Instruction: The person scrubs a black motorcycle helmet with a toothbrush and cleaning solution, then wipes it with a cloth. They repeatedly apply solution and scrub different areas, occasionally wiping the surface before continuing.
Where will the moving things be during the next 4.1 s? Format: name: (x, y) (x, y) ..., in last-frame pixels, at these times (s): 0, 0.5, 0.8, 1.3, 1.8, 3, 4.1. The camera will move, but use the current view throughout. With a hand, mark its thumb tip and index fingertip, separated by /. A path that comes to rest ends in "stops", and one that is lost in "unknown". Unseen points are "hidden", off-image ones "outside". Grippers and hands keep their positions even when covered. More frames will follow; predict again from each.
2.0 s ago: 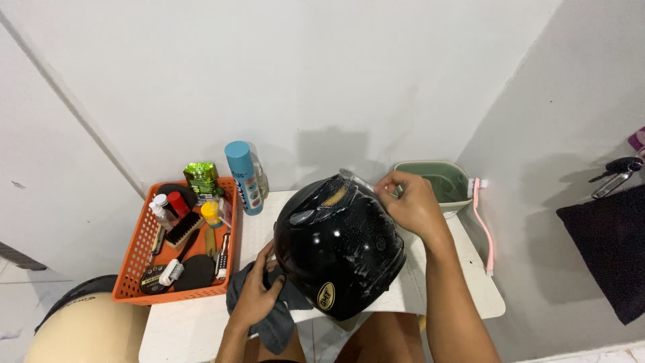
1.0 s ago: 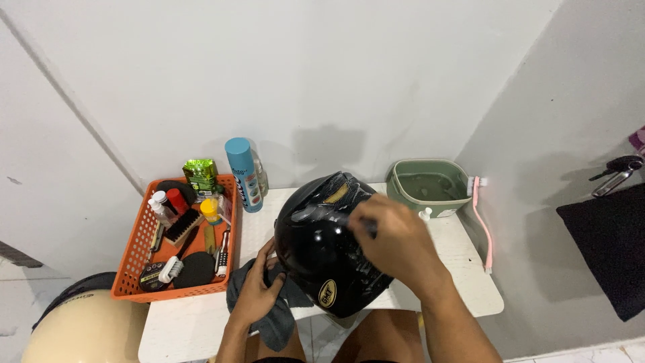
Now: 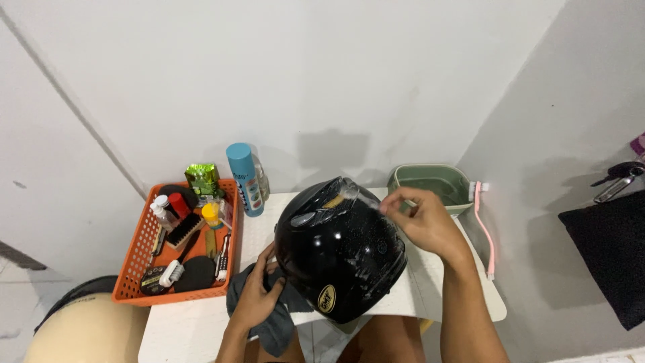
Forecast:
clear toothbrush: (373, 203) (342, 209) (365, 197) (364, 230) (363, 239) (396, 291) (396, 300)
right hand: (384, 209)/(379, 214) (356, 214)/(352, 217) (374, 202)/(370, 206) (378, 240)/(371, 243) (378, 245)/(374, 250) (404, 298)/(401, 297) (405, 305)/(400, 308)

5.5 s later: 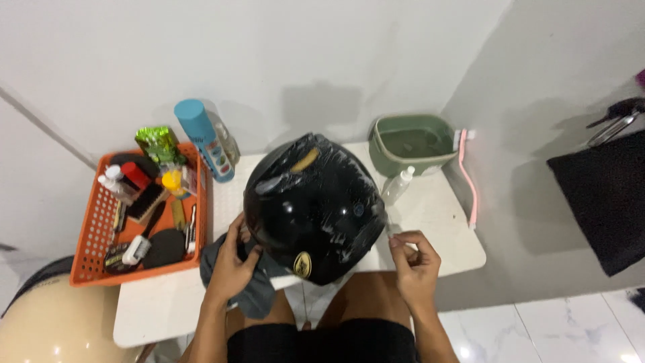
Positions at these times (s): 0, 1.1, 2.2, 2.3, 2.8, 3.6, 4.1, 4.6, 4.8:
clear toothbrush: (390, 232) (357, 259) (376, 250) (383, 240) (387, 232) (387, 238) (387, 230) (378, 210) (380, 200)
right hand: (394, 241)/(394, 245) (363, 265)/(366, 268) (380, 249)/(379, 253) (390, 242)/(391, 246) (398, 240)/(396, 243) (394, 251)/(393, 254) (394, 242)/(393, 247) (381, 217)/(379, 219) (387, 207)/(385, 211)

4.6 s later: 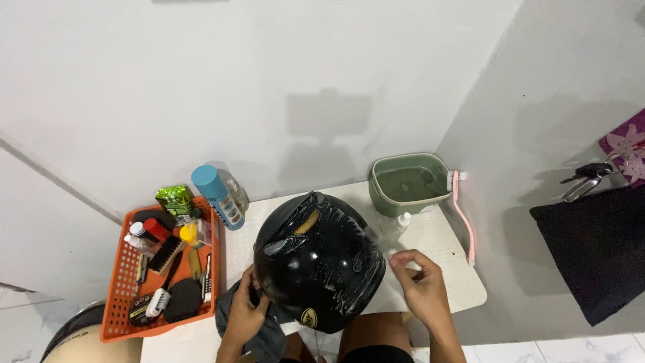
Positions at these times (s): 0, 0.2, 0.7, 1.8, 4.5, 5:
clear toothbrush: (386, 254) (388, 243) (383, 247) (357, 259) (335, 240) (317, 253)
right hand: (390, 262)/(388, 263) (395, 250)/(393, 253) (390, 258)/(388, 259) (368, 265)/(367, 270) (348, 242)/(345, 240) (338, 256)/(336, 255)

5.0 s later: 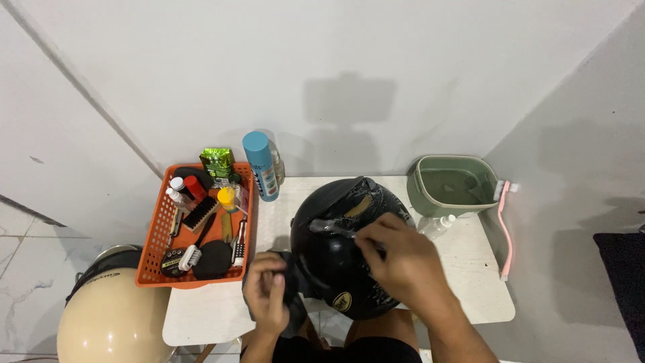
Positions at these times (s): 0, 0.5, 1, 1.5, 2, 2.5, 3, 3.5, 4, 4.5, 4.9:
clear toothbrush: (345, 232) (343, 230) (391, 214) (390, 194) (402, 224) (382, 241) (370, 253) (372, 244) (358, 246) (402, 229) (404, 213)
left hand: (283, 276)/(285, 269) (292, 259)/(294, 244) (290, 253)/(294, 235) stops
right hand: (367, 239)/(363, 238) (361, 235)/(358, 236) (404, 218)/(401, 221) (400, 197)/(399, 203) (416, 221)/(412, 224) (402, 243)/(398, 243) (391, 256)/(388, 254) (396, 249)/(393, 246) (380, 246)/(375, 246) (418, 229)/(414, 230) (413, 222)/(411, 223)

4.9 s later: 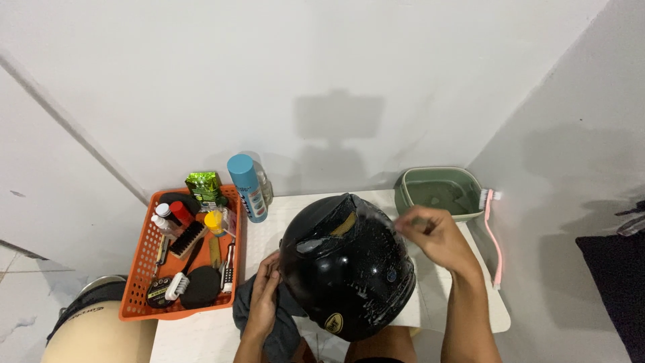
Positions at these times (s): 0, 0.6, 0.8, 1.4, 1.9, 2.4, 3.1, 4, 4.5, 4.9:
clear toothbrush: (387, 222) (369, 232) (369, 248) (394, 259) (413, 255) (418, 268) (420, 290) (419, 290) (412, 269) (387, 276)
black motorcycle helmet: (347, 265) (349, 265) (348, 266) (345, 263) (341, 263) (341, 264) (340, 260) (339, 258) (340, 258) (333, 257)
right hand: (396, 229)/(395, 231) (381, 232)/(380, 234) (389, 244)/(385, 244) (405, 274)/(401, 275) (414, 265)/(412, 267) (425, 282)/(424, 282) (417, 304)/(416, 303) (423, 307)/(420, 310) (416, 285)/(415, 288) (401, 283)/(399, 281)

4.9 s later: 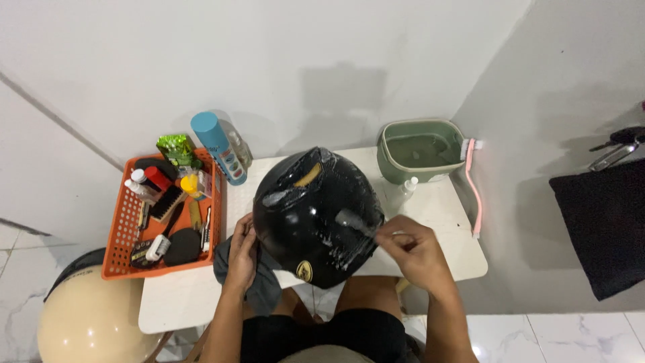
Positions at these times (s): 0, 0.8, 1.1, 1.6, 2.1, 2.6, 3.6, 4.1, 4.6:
clear toothbrush: (367, 230) (373, 243) (363, 249) (385, 223) (374, 200) (373, 183) (359, 167) (351, 167) (337, 170)
right hand: (381, 236)/(379, 234) (386, 246)/(384, 248) (384, 248)/(382, 249) (393, 231)/(395, 237) (381, 205)/(383, 211) (377, 192)/(378, 198) (365, 177)/(363, 183) (355, 178)/(354, 184) (343, 184)/(345, 188)

